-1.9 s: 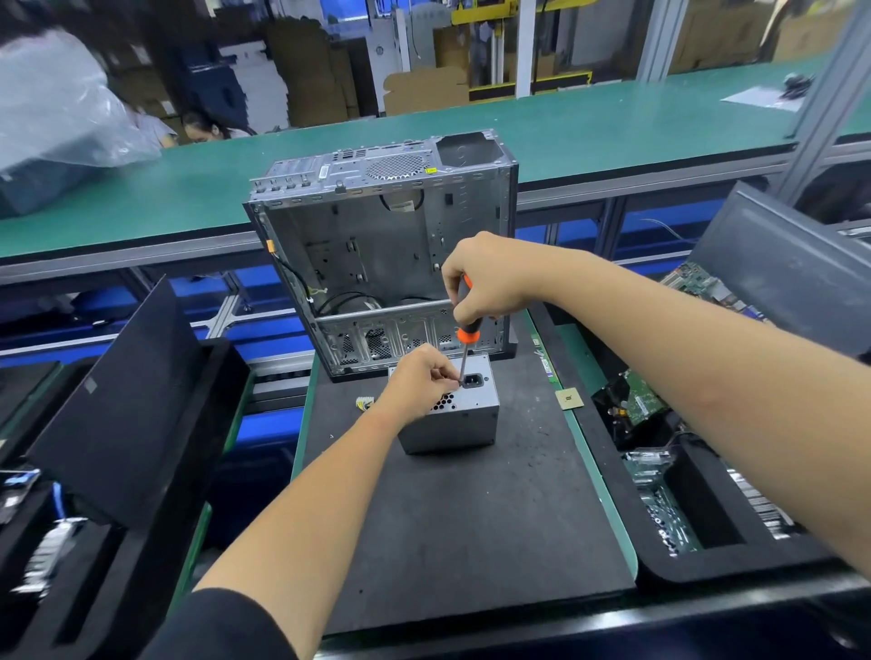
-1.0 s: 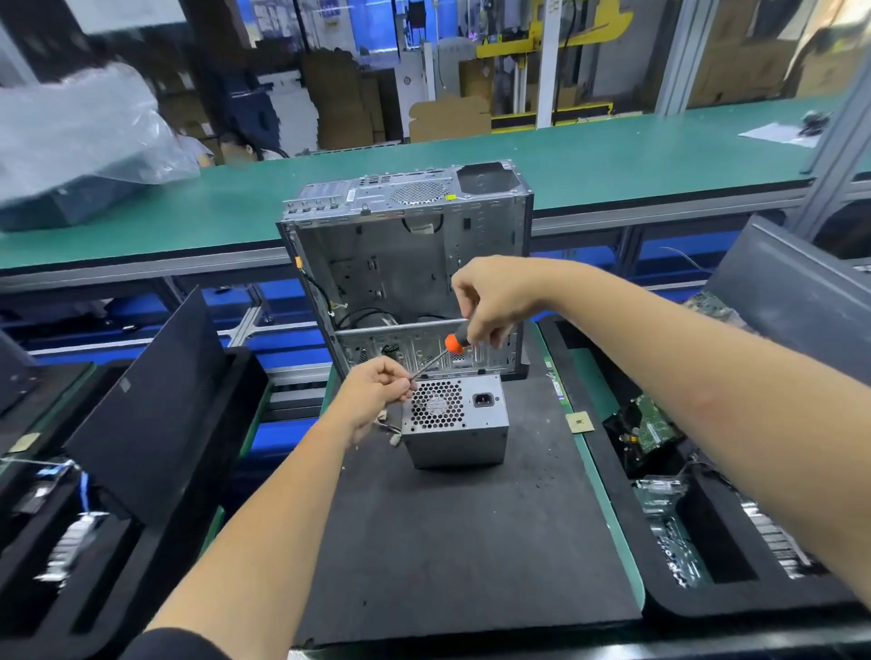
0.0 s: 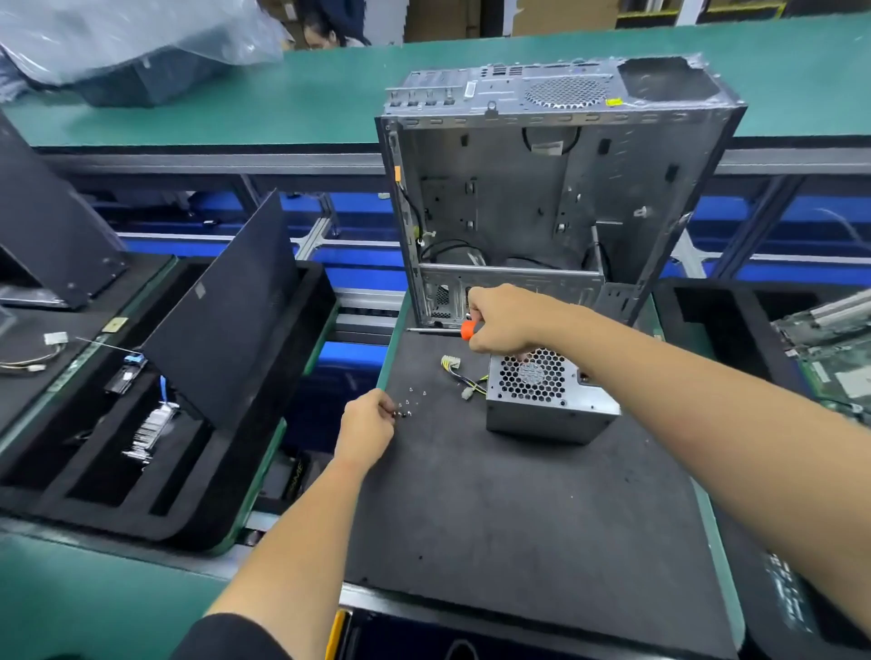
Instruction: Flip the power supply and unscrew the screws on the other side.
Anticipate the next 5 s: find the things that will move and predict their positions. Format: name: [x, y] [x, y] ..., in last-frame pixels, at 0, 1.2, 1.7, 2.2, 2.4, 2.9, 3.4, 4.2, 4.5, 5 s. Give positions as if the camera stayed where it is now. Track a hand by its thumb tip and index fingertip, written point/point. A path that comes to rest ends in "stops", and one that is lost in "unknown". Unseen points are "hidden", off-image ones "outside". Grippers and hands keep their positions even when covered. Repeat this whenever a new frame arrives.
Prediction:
orange and black screwdriver: [468, 329] [676, 304] [667, 321] [665, 320] [660, 322] [660, 323] [670, 329] [645, 327] [657, 325] [661, 324]
left hand: [378, 420]/[393, 415] [612, 356]/[616, 361] [598, 365]/[596, 379] [604, 367]/[607, 379] [599, 367]/[603, 379] [601, 369]/[602, 379] [595, 366]/[608, 375] [580, 363]/[592, 370] [588, 362]/[596, 370] [585, 362]/[604, 371]
right hand: [478, 335]/[481, 324] [679, 271]/[692, 270] [666, 284]/[678, 287] [658, 283]/[679, 282] [655, 283]/[669, 283] [657, 289]/[672, 287] [659, 276]/[708, 293] [633, 277]/[648, 289] [649, 274]/[669, 288] [657, 309]/[652, 301]

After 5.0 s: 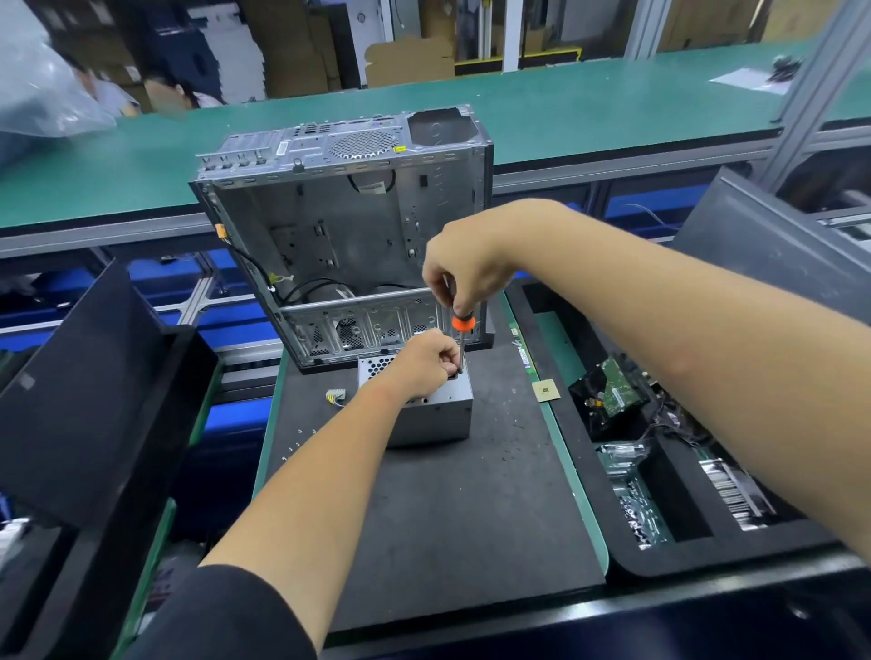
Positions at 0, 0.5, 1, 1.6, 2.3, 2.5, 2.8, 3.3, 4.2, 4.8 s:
right hand: [455, 308]/[453, 302] [432, 269]/[460, 279] [447, 302]/[432, 299] [435, 287]/[450, 284] [433, 309]/[431, 294] [463, 300]/[447, 289] [429, 256]/[458, 268] [432, 266]/[465, 272] [436, 283]/[444, 280] [428, 271]/[443, 276]

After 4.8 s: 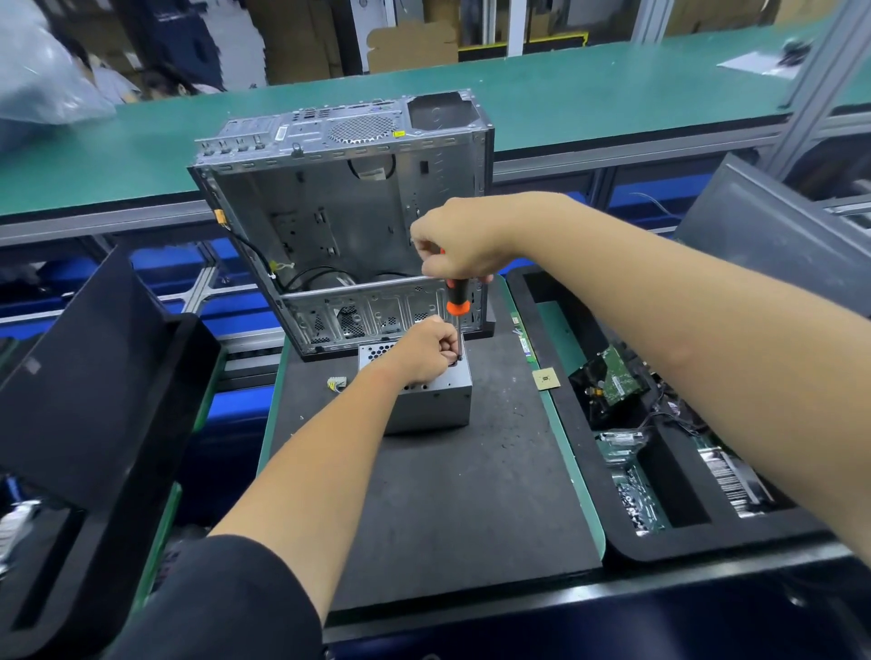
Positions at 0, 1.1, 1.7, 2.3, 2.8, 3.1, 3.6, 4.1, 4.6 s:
left hand: [442, 352]/[448, 355] [442, 352]/[450, 357] [439, 353]/[449, 353] [443, 353]/[450, 357] [444, 353]/[449, 357] [445, 354]/[452, 357] [444, 354]/[452, 356] [445, 354]/[450, 361] [455, 372]/[453, 362]
right hand: [428, 256]/[443, 261] [451, 254]/[463, 264] [442, 280]/[440, 273] [451, 274]/[436, 266] [454, 278]/[435, 265] [435, 255]/[451, 263] [456, 283]/[446, 263] [459, 277]/[445, 268] [433, 269]/[459, 265]

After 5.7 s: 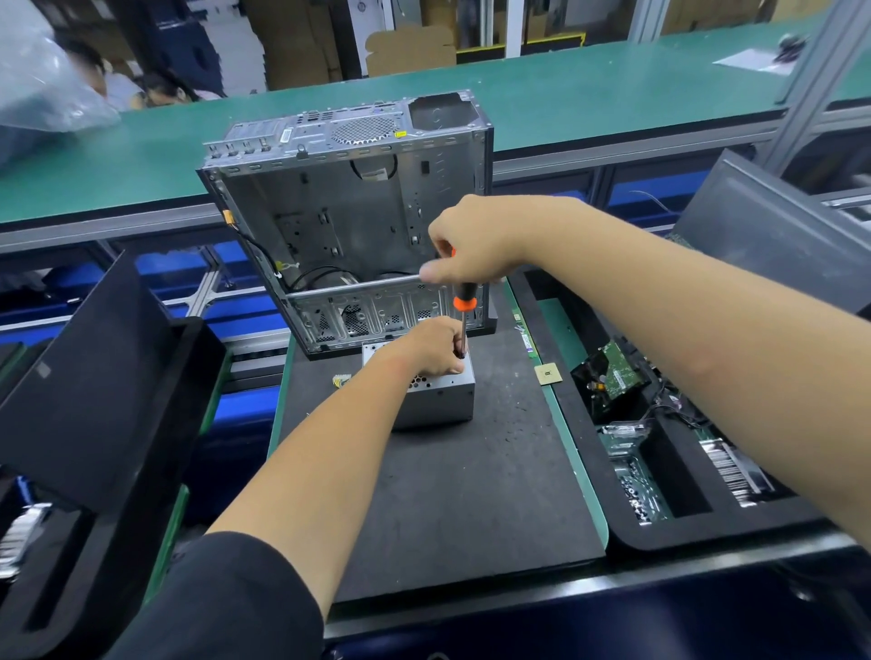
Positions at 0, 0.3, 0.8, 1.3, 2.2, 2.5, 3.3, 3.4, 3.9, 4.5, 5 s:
orange and black screwdriver: [465, 299] [459, 302] [470, 305] [472, 301] [482, 302] [482, 301] [416, 296] [392, 304] [311, 344] [276, 369] [324, 328]
left hand: [453, 364]/[459, 353] [454, 363]/[459, 351] [455, 364]/[459, 354] [457, 357]/[461, 357] [445, 349]/[455, 344] [438, 349]/[456, 348] [350, 324]/[377, 313] [323, 335]/[348, 327] [290, 412]/[293, 403] [291, 452]/[295, 453] [290, 407]/[300, 401]
right hand: [428, 266]/[461, 262] [456, 274]/[444, 267] [459, 284]/[461, 273] [461, 277]/[468, 270] [474, 278]/[480, 270] [471, 274]/[479, 270] [424, 278]/[441, 275] [405, 283]/[410, 281] [330, 349]/[343, 351] [291, 374]/[308, 369] [339, 331]/[345, 326]

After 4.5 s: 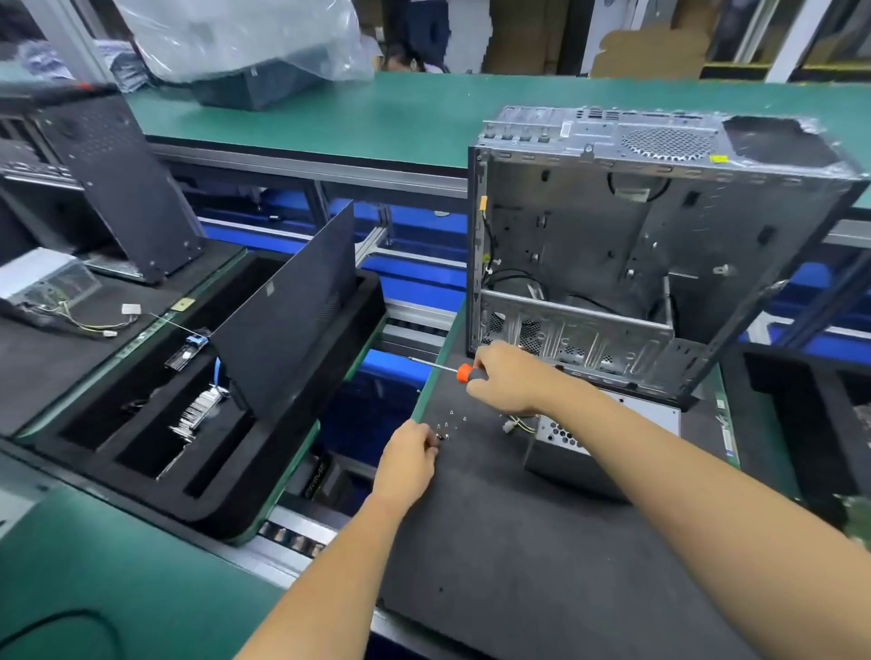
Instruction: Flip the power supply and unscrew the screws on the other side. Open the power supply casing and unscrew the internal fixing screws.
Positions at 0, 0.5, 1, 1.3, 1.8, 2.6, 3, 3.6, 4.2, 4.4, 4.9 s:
orange and black screwdriver: [465, 373] [531, 351] [688, 401] [712, 482] [676, 512] [697, 553] stops
grey metal power supply: [592, 449] [592, 449] [594, 437] [595, 438] [596, 439] [600, 458] [583, 468] stops
left hand: [429, 447]/[433, 450] [449, 407]/[462, 406] [566, 360]/[545, 387] [569, 362]/[557, 411] [567, 367]/[566, 416] [551, 416]/[545, 429] [544, 439]/[554, 447] [554, 422]/[541, 439] [559, 411]/[534, 431] [564, 411]/[541, 431] [571, 400]/[547, 428]
right hand: [471, 379]/[488, 381] [537, 356]/[544, 353] [690, 399]/[710, 420] [716, 493]/[716, 503] [684, 487]/[690, 493] [647, 446]/[635, 456] [616, 475]/[607, 475] [607, 440]/[608, 464] [610, 427]/[614, 460] [617, 428]/[624, 461] [629, 426]/[623, 453]

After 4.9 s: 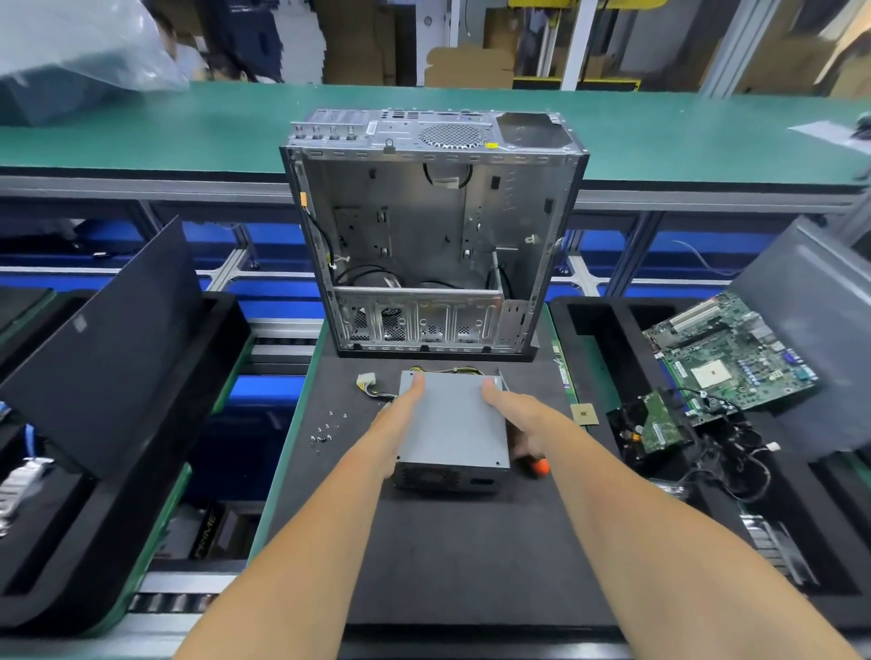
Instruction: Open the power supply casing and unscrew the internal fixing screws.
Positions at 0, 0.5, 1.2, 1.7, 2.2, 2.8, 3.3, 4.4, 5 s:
left hand: [426, 368]/[418, 401] [419, 372]/[425, 399] [428, 362]/[422, 398] [413, 363]/[419, 402] [440, 371]/[420, 403] [402, 362]/[430, 397] [390, 359]/[427, 396] [388, 409]/[403, 414] [399, 392]/[414, 395]
right hand: [481, 380]/[484, 405] [471, 376]/[467, 411] [475, 368]/[478, 402] [469, 376]/[472, 405] [472, 363]/[482, 391] [435, 366]/[448, 364] [392, 376]/[425, 373] [389, 387]/[417, 383] [388, 373]/[421, 386]

